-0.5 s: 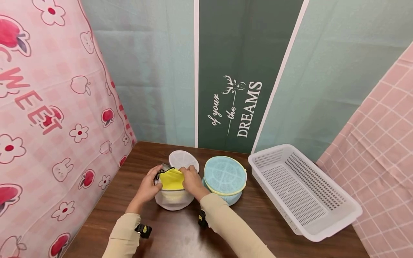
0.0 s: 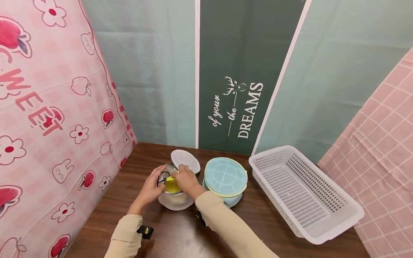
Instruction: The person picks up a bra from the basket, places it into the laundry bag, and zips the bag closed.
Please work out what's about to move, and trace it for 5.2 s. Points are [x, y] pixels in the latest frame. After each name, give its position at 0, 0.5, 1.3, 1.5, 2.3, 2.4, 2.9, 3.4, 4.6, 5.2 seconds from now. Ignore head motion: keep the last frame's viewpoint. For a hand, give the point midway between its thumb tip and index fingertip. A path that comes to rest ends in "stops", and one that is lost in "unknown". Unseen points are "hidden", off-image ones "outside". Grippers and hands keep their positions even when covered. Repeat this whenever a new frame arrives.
left hand: [166, 177] [163, 177] [168, 179] [167, 177] [165, 176] [163, 176] [162, 176] [159, 177] [157, 180] [159, 176]
right hand: [179, 178] [186, 174] [184, 177] [183, 174] [183, 174] [185, 172] [193, 176] [195, 186] [192, 176] [193, 177]

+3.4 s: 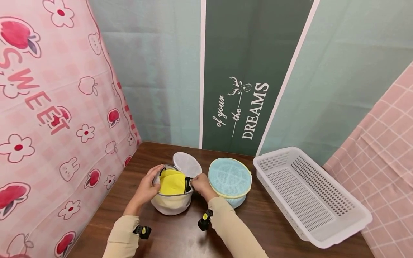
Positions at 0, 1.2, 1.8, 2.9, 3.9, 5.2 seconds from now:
right hand: [198, 187] [195, 176] [197, 178] [200, 172] [200, 163] [204, 159]

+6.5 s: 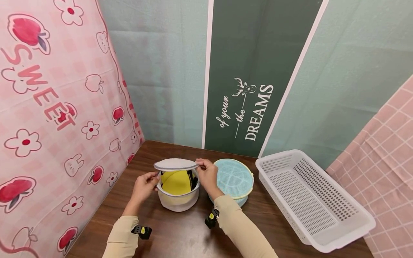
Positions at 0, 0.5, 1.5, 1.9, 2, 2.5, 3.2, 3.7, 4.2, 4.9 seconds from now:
left hand: [162, 177] [158, 178] [157, 177] [160, 177] [160, 177] [160, 177] [161, 178] [161, 177] [170, 168] [184, 163]
right hand: [199, 165] [199, 170] [199, 177] [199, 177] [200, 177] [202, 169] stops

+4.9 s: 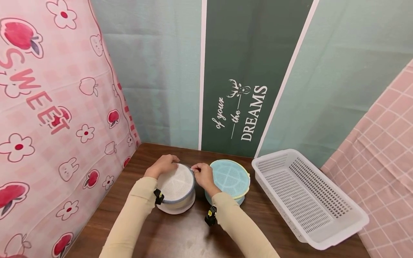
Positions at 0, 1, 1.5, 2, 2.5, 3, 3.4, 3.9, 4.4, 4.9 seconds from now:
left hand: [181, 165] [186, 168] [182, 164] [169, 160] [159, 163] [161, 167] [170, 160] [188, 164] [190, 169] [186, 169]
right hand: [196, 170] [196, 172] [198, 173] [198, 176] [197, 180] [197, 180] stops

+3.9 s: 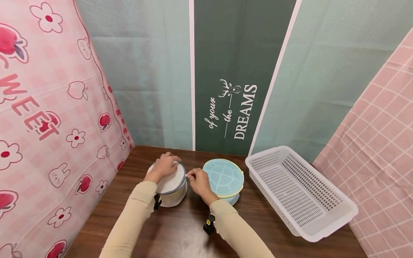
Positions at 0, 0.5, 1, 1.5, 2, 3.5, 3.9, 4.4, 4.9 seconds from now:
left hand: [182, 165] [184, 169] [180, 169] [175, 168] [165, 163] [153, 167] [155, 169] [159, 164] [175, 163]

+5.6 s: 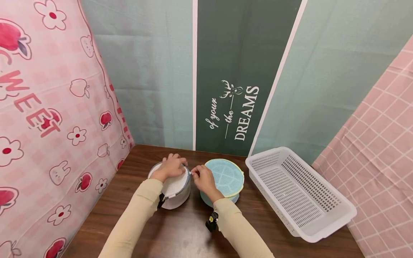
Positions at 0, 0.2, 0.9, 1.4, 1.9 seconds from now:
left hand: [189, 168] [186, 169] [183, 167] [178, 165] unknown

